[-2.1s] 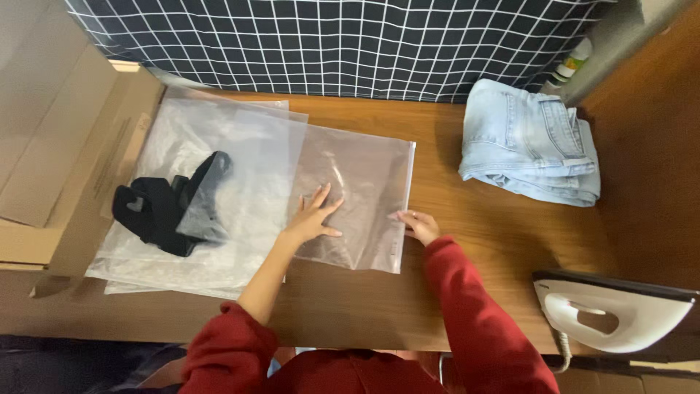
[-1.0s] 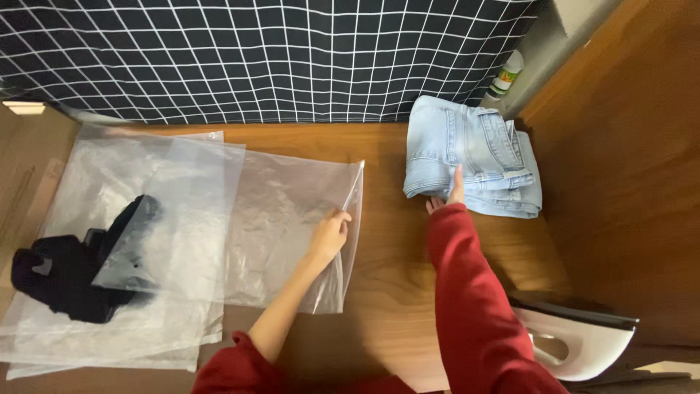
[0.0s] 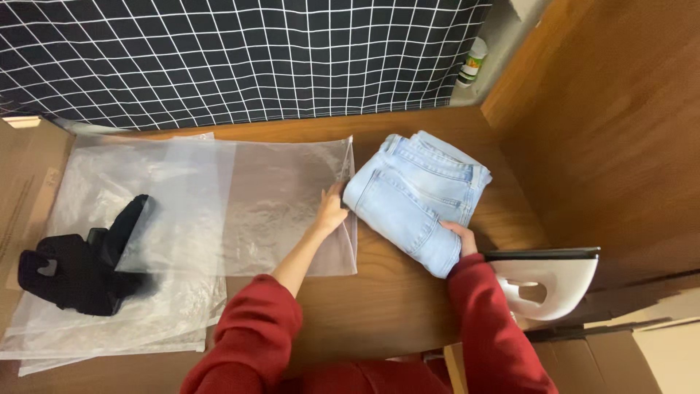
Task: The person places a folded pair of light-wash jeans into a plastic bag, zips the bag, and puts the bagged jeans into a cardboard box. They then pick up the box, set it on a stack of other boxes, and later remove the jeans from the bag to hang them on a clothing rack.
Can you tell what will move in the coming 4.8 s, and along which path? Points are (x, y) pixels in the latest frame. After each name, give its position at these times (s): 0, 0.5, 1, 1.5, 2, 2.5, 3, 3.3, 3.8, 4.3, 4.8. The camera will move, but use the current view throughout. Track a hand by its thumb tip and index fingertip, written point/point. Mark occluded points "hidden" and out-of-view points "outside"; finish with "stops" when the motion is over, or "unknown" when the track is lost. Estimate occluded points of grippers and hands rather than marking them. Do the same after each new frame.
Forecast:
folded light-wash jeans: (418, 199) (413, 200) (408, 191) (400, 185) (395, 180) (388, 184) (375, 195) (371, 194) (370, 201) (378, 227) (363, 281)
clear plastic zip bag: (252, 208) (252, 203) (265, 200) (261, 200) (262, 198) (262, 203) (269, 217) (264, 217) (277, 201) (305, 194) (343, 202)
left hand: (351, 205)/(346, 180) (336, 189)/(344, 168) (358, 195)/(361, 181) (354, 262)/(343, 243) (344, 243)/(345, 245) (339, 242)/(347, 241) (373, 244)/(376, 244) (355, 205)/(351, 185) (402, 210)/(380, 189) (413, 251)/(397, 225) (362, 276)/(364, 279)
right hand: (436, 223)/(436, 224) (409, 218)/(431, 218) (395, 190)/(388, 205) (394, 197)/(384, 212) (380, 189)/(371, 205) (399, 199)/(402, 214) (369, 219)/(385, 226) (426, 212)/(423, 229) (425, 263)/(453, 272) (447, 258)/(459, 241) (406, 319)/(406, 303)

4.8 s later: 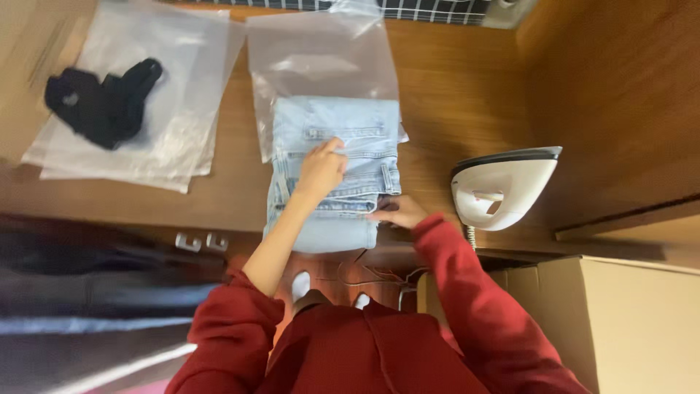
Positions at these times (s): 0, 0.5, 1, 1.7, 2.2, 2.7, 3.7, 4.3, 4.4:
folded light-wash jeans: (334, 170) (334, 168) (334, 162) (322, 119) (331, 79) (337, 40) (337, 94) (341, 67) (340, 67)
clear plastic zip bag: (326, 85) (324, 81) (326, 82) (321, 66) (319, 32) (329, 37) (341, 102) (346, 93) (345, 92)
left hand: (338, 172)/(339, 175) (353, 257)/(346, 194) (336, 238)/(337, 191) (344, 173)/(332, 142) (345, 135)/(341, 107) (327, 109)/(329, 66) (333, 167)/(330, 143) (338, 122)/(350, 107) (342, 145)/(354, 112)
right hand: (369, 217)/(376, 208) (397, 176)/(394, 160) (396, 129)/(397, 132) (388, 133)/(393, 135) (391, 128)/(397, 134) (395, 141)/(400, 146) (409, 181)/(408, 188) stops

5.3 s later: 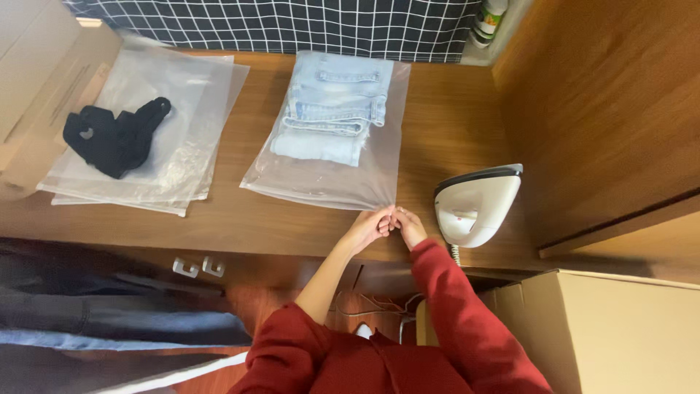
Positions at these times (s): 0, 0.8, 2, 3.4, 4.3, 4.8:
brown cardboard mailer box: hidden hidden hidden outside (624, 388) outside
left hand: (394, 207)/(390, 219) (273, 187)/(270, 192) (377, 221)/(369, 235) outside outside outside
right hand: (390, 212)/(392, 227) (403, 200)/(407, 208) outside outside outside outside

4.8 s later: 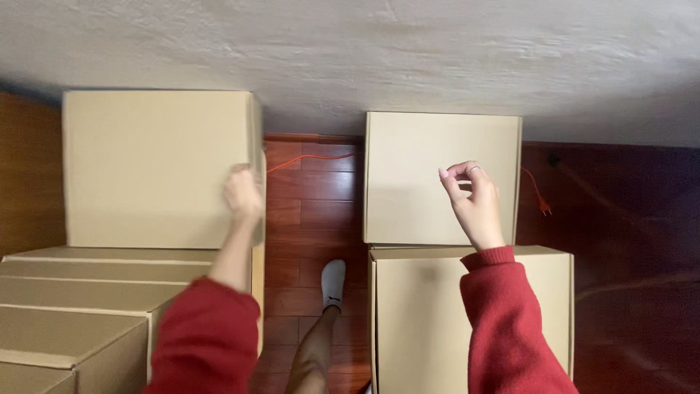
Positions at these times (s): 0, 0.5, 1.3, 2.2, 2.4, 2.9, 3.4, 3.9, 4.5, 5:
brown cardboard mailer box: (161, 170) (450, 264) outside outside hidden hidden outside hidden hidden outside
left hand: (250, 176)/(248, 175) (473, 265)/(444, 279) unknown
right hand: (443, 171)/(446, 180) (685, 346)/(658, 300) unknown

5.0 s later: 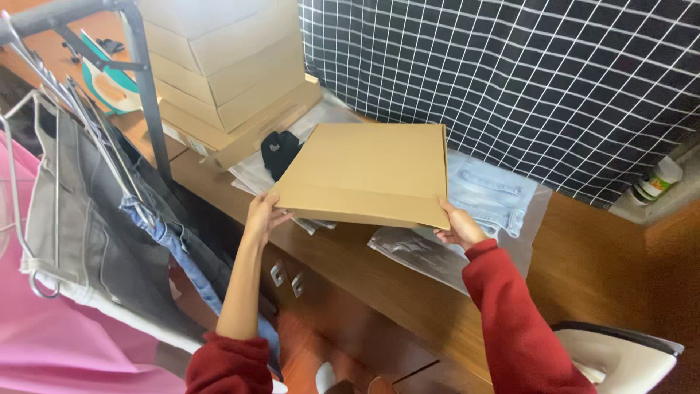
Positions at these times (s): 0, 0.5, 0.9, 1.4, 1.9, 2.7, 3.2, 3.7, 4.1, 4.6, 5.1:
folded light-wash jeans: (487, 199) (487, 199) (487, 199) (487, 199) (487, 199) (487, 199) (466, 212) (474, 215) (490, 215) (516, 222) (510, 224)
clear plastic zip bag: (470, 224) (470, 224) (470, 224) (470, 224) (470, 224) (457, 226) (463, 225) (471, 231) (489, 232) (513, 236) (503, 243)
brown cardboard mailer box: (366, 175) (349, 176) (350, 145) (356, 122) (337, 146) stops
left hand: (277, 194)/(273, 193) (247, 134)/(256, 138) (255, 35)/(265, 35) (288, 28)/(291, 26) (296, 22)/(301, 20) (417, 155)/(422, 157) (455, 206)/(443, 205) (486, 253)/(475, 230) (505, 261)/(502, 239) (511, 249)/(513, 238) (473, 242)/(457, 244)
right hand: (438, 199)/(433, 220) (436, 154)/(433, 176) (467, 37)/(442, 61) (437, 56)/(443, 46) (453, 55)/(454, 53) (499, 250)/(525, 272) (482, 234)/(490, 249) (487, 238)/(492, 248) (507, 240)/(512, 250) (530, 245)/(533, 257) (550, 251)/(580, 260)

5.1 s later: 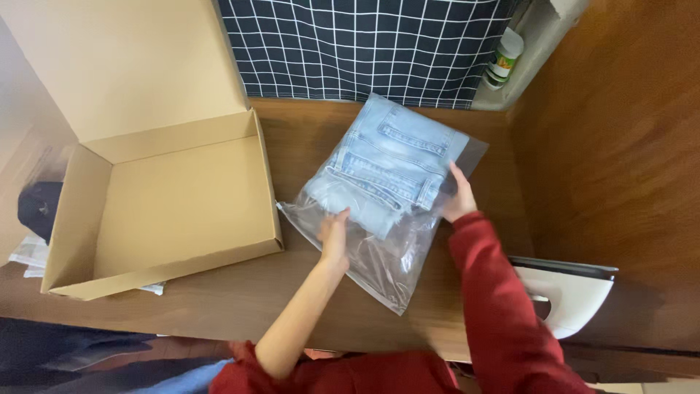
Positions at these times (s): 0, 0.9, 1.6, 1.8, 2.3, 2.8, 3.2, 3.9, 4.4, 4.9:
folded light-wash jeans: (385, 167) (413, 130) (171, 154) (169, 186) (189, 182) (187, 193) (187, 193) hidden hidden hidden
clear plastic zip bag: (381, 197) (411, 147) (164, 167) (161, 201) (184, 193) (190, 204) (190, 204) hidden hidden hidden
brown cardboard mailer box: (156, 151) (156, 151) (156, 151) (156, 151) (156, 151) (156, 151) (180, 135) (175, 210) (202, 210) (293, 201)
left hand: (352, 210)/(341, 213) (354, 146)/(341, 150) (53, 179)/(92, 176) (56, 181)/(94, 186) (124, 174)/(133, 183) (57, 131)/(54, 125) (42, 127)/(45, 117) (12, 240)/(42, 229) (49, 247)/(71, 232) (172, 215)/(180, 190)
right hand: (431, 179)/(461, 171) (432, 170)/(425, 166) (296, 129)/(280, 118) (214, 157)/(236, 147) (201, 176)/(243, 153) (241, 103)/(246, 86) (251, 106)/(262, 89) (271, 184)/(273, 164) (299, 199)/(299, 186) (385, 210)/(390, 201)

